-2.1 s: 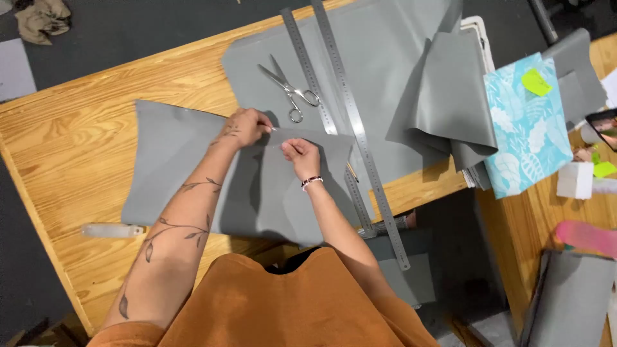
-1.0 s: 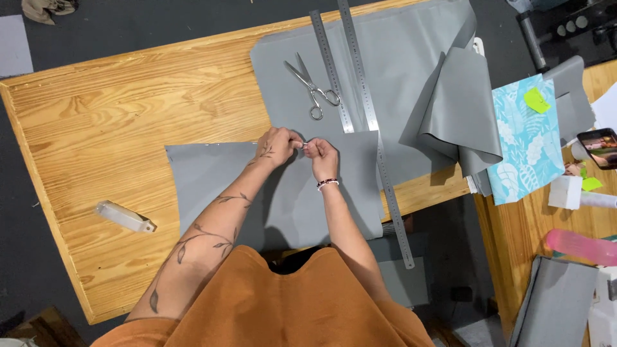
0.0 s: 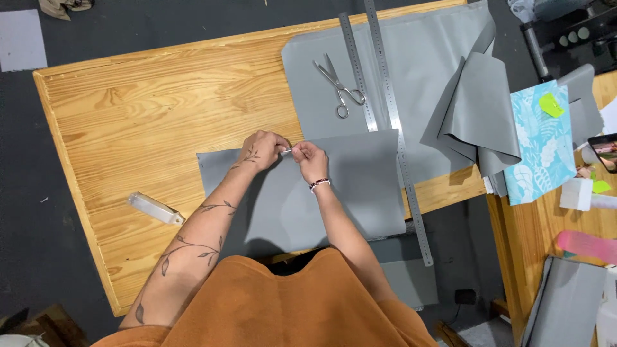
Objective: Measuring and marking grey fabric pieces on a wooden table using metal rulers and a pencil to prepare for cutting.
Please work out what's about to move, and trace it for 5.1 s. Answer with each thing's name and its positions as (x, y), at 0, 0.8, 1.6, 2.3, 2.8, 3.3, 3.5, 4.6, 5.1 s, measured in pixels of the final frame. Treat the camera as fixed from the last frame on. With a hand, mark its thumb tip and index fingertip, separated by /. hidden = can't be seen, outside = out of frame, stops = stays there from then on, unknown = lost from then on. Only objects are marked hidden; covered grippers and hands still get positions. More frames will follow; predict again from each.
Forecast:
clear plastic pin case: (155, 208) (155, 208) (155, 208) (155, 208) (155, 208) (155, 208) (155, 208) (176, 212) (225, 211)
small metal pins: (287, 151) (249, 154) (254, 166) (218, 167) (224, 166) (229, 184) (235, 191) (229, 217) (234, 212)
left hand: (285, 147)/(290, 150) (238, 152)/(240, 152) (217, 148)/(212, 151) (211, 175)/(216, 169) (215, 174)/(222, 170) (226, 185)/(237, 183) (237, 195)/(239, 189) (176, 222)/(174, 205) (242, 228)/(225, 206)
right hand: (294, 149)/(294, 149) (250, 158)/(252, 157) (257, 164)/(257, 164) (218, 168)/(222, 168) (228, 165)/(229, 165) (232, 182)/(230, 179) (235, 191)/(233, 188) (230, 214)/(231, 214) (223, 223)/(222, 221)

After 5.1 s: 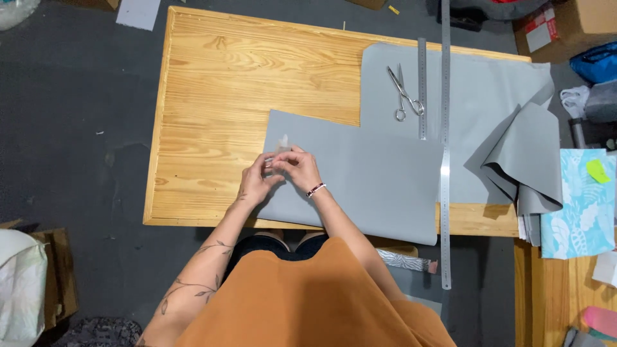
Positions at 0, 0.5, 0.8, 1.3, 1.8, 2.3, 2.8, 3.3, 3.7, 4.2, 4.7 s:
clear plastic pin case: (277, 157) (333, 137) (311, 136) (308, 132) (328, 132) (312, 144) (306, 144) (310, 144) (357, 142) (467, 179) (470, 178)
small metal pins: (285, 160) (293, 155) (298, 152) hidden hidden hidden hidden hidden hidden hidden hidden
left hand: (284, 180)/(277, 155) (278, 178)/(276, 162) (283, 170)/(280, 153) (286, 165)/(282, 147) (294, 170)/(287, 150) (302, 179)/(300, 157) (299, 179)/(293, 151) (308, 168)/(299, 137) (334, 165)/(334, 151) (291, 151)/(279, 128) (280, 149)/(262, 127)
right hand: (273, 163)/(273, 162) (319, 145)/(318, 147) (301, 150)/(303, 149) (301, 144)/(297, 141) (322, 139)/(324, 132) (316, 142)/(330, 135) (309, 143)/(322, 134) (304, 151)/(316, 138) (343, 164)/(348, 150) (439, 182)/(449, 174) (424, 177)/(434, 174)

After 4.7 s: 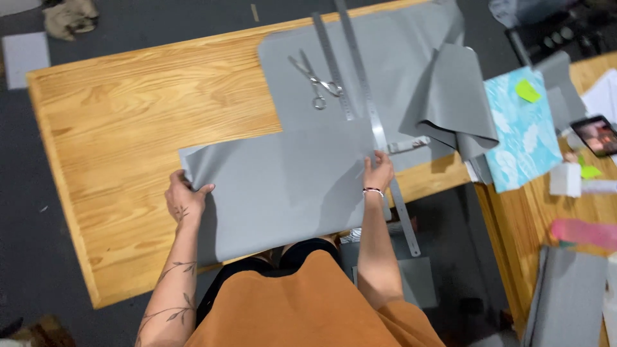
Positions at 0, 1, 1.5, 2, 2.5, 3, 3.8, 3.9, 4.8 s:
grey rectangular fabric sheet: (284, 190) (202, 191) (205, 165) (193, 155) (167, 152) (182, 170) (177, 175) (181, 172) (177, 167)
left hand: (211, 187)/(184, 173) (75, 223)/(78, 213) (133, 236)/(128, 232) (101, 207)/(95, 203) (102, 222)/(102, 216) (116, 260)/(118, 270) (153, 181)/(148, 174) (156, 163)/(149, 154) (173, 129)/(138, 94)
right hand: (366, 159)/(375, 153) (307, 125)/(314, 120) (295, 94)/(295, 94) (300, 159)/(317, 152) (282, 156)/(284, 155) (308, 190)/(314, 188) (203, 195)/(209, 193) (204, 195)/(210, 193) (212, 220)/(212, 215)

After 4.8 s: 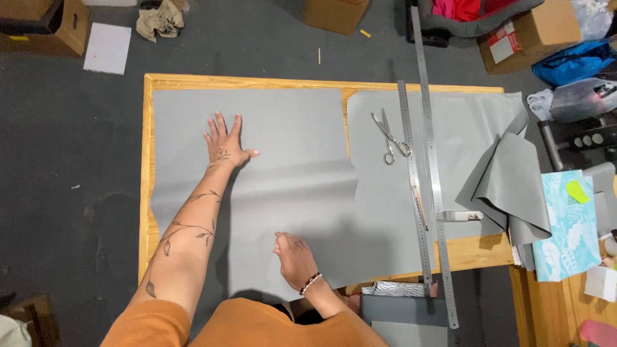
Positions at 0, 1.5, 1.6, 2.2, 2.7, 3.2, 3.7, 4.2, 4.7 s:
grey rectangular fabric sheet: (253, 188) (238, 183) stops
short metal ruler: (415, 185) (415, 185) (415, 185) (415, 185) (415, 185) (420, 179) (402, 164) (418, 167) (416, 157)
pencil: (419, 204) (419, 204) (419, 204) (419, 204) (419, 204) (422, 205) (405, 190) (428, 190) (426, 179)
left hand: (258, 153)/(237, 115) (385, 276)/(387, 264) (388, 279)/(390, 263) (375, 255)/(359, 248) (382, 261)/(362, 252) (372, 266)/(360, 254) (364, 242)/(360, 236) (383, 144)/(391, 140) (386, 136)/(384, 137)
right hand: (278, 248)/(277, 243) (479, 295)/(484, 292) (501, 301)/(506, 293) (426, 257)/(435, 252) (415, 260)/(422, 255) (423, 244)/(428, 240) (402, 205)/(411, 199) (424, 205)/(420, 207) (415, 196)/(411, 195)

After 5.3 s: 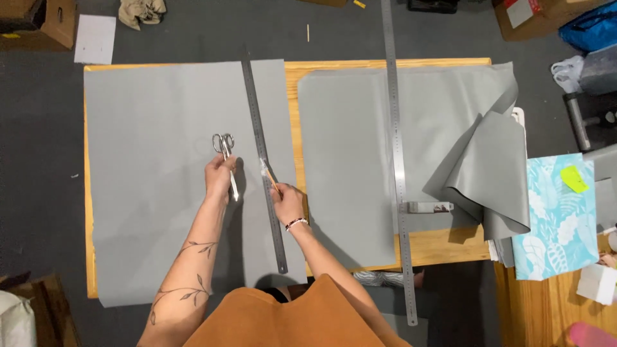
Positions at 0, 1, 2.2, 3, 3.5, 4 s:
large irregular grey fabric piece: (415, 154) (415, 154) (379, 154) (327, 159) (332, 172) (289, 168)
clear plastic pin case: (430, 207) (429, 213) (264, 191) hidden hidden hidden
metal scissors: (228, 162) (243, 170) (243, 170) (243, 170) hidden hidden
short metal ruler: (263, 162) (243, 73) stops
pencil: (269, 176) (299, 189) (299, 189) hidden hidden hidden
left hand: (233, 157)/(229, 155) (346, 221)/(345, 212) (317, 191)/(304, 185) (294, 204)/(291, 181) (204, 221)/(195, 195) (176, 232)/(159, 220)
right hand: (272, 190)/(273, 188) (418, 205)/(455, 208) (352, 205)/(342, 202) (432, 231)/(412, 213) (390, 221)/(380, 202) (341, 242)/(327, 253)

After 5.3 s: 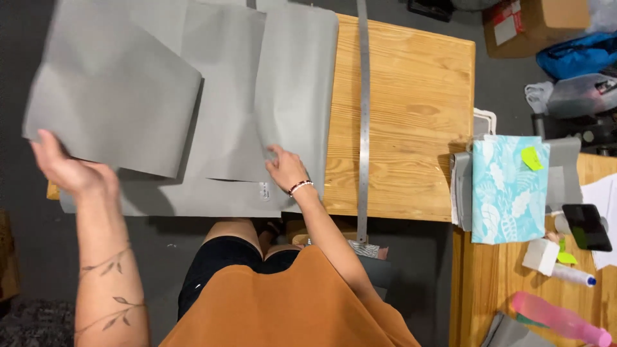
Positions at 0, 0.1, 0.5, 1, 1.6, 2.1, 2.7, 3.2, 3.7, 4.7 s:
large irregular grey fabric piece: (198, 96) (192, 105) (169, 112) (181, 108) (246, 113) (250, 110) (254, 106) (256, 108) (298, 119) (304, 119)
left hand: (47, 133)/(41, 124) (16, 138)/(12, 129) outside outside (231, 159)/(228, 147) (164, 147)/(162, 144) (157, 136)/(159, 132) (198, 132)/(200, 121) (317, 169)/(306, 157) (276, 131)/(269, 119)
right hand: (271, 161)/(270, 148) (271, 167)/(266, 160) (299, 140)/(323, 123) (296, 143)/(308, 130) (306, 137)/(316, 126) (299, 152)/(311, 137) (323, 152)/(331, 148) (302, 143)/(316, 136) (355, 140)/(336, 138) (328, 140)/(336, 131)

